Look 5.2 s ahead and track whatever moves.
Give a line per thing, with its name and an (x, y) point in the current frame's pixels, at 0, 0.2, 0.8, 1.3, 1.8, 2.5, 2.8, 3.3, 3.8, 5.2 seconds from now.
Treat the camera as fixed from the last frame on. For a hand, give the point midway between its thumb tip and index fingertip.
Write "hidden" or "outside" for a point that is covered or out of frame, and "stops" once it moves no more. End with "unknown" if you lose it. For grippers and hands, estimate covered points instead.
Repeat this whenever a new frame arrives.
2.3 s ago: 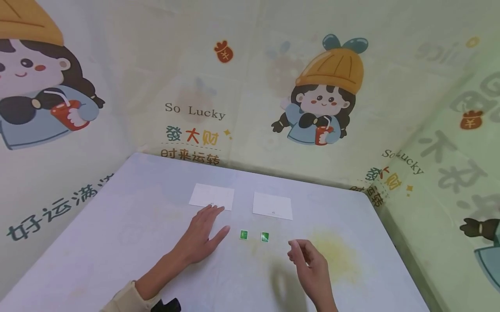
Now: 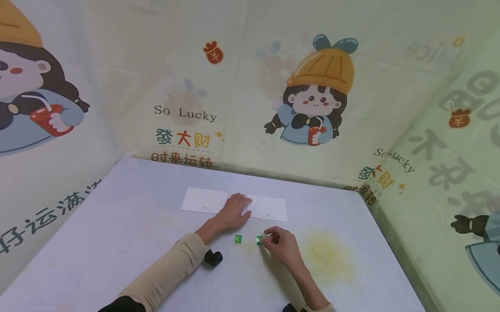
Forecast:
right hand: (262, 240) (261, 241) (260, 241) (259, 242) (261, 241) (264, 241) (266, 241) (268, 241) (270, 243) (262, 250)

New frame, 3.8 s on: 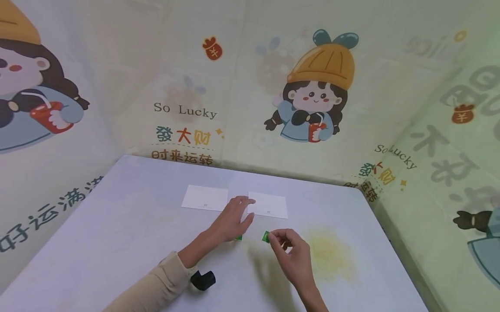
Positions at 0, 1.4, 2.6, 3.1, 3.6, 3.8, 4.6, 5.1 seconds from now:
green postage stamp: (267, 237) (256, 241) (253, 238) (250, 241) (249, 244) stops
left hand: (254, 211) (252, 246) (246, 242) (244, 247) (243, 249) stops
right hand: (270, 239) (261, 247) (252, 253) (248, 255) (247, 255) (247, 256) (253, 254) (258, 254)

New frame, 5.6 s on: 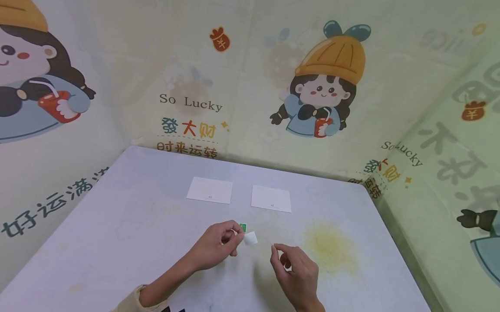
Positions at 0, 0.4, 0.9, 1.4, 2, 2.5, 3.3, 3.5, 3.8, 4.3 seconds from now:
green postage stamp: (251, 237) (251, 237) (252, 238) (254, 239) (258, 241) (259, 245) (260, 244) (261, 244) (265, 237) (273, 227)
small white stamp backing paper: (273, 246) (276, 251) (266, 267) stops
left hand: (243, 241) (243, 241) (244, 242) (247, 241) (250, 245) (252, 251) (257, 253) (258, 253) (256, 244) (247, 221)
right hand: (274, 252) (277, 257) (275, 255) (271, 253) (266, 244) (263, 244) (264, 246) (265, 245) (271, 240) (279, 232)

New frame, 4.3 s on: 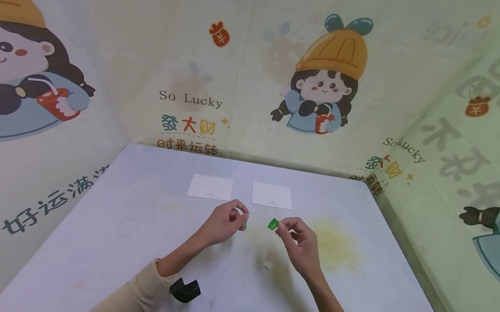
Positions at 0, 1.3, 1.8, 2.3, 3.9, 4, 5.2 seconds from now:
green postage stamp: (273, 224) (277, 218) (276, 218) (272, 222) (274, 229) (277, 227) (294, 209)
left hand: (247, 218) (273, 229) (269, 224) (266, 223) (262, 223) (261, 217) (259, 199)
right hand: (279, 229) (283, 223) (277, 228) (270, 234) (278, 231) (281, 229) (299, 211)

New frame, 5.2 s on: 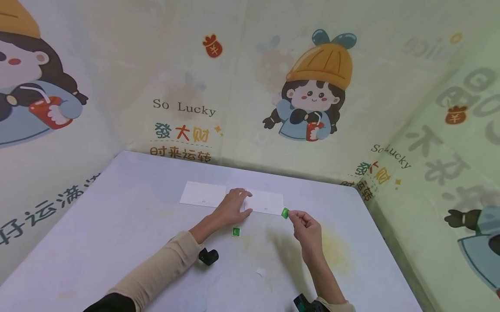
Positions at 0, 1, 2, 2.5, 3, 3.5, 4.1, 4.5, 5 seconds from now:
green postage stamp: (285, 213) (285, 203) (285, 199) (282, 197) stops
right hand: (290, 216) (290, 205) (289, 201) (287, 199) stops

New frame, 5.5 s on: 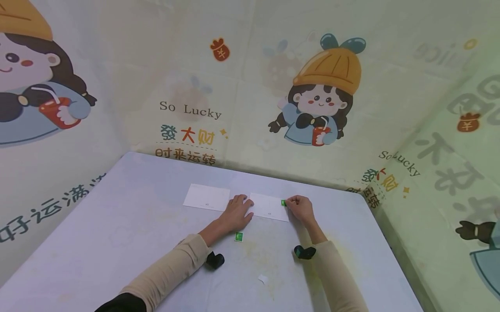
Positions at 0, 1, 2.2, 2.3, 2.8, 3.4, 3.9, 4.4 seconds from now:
right hand: (288, 204) (290, 202) (282, 204) (280, 204) (277, 207) stops

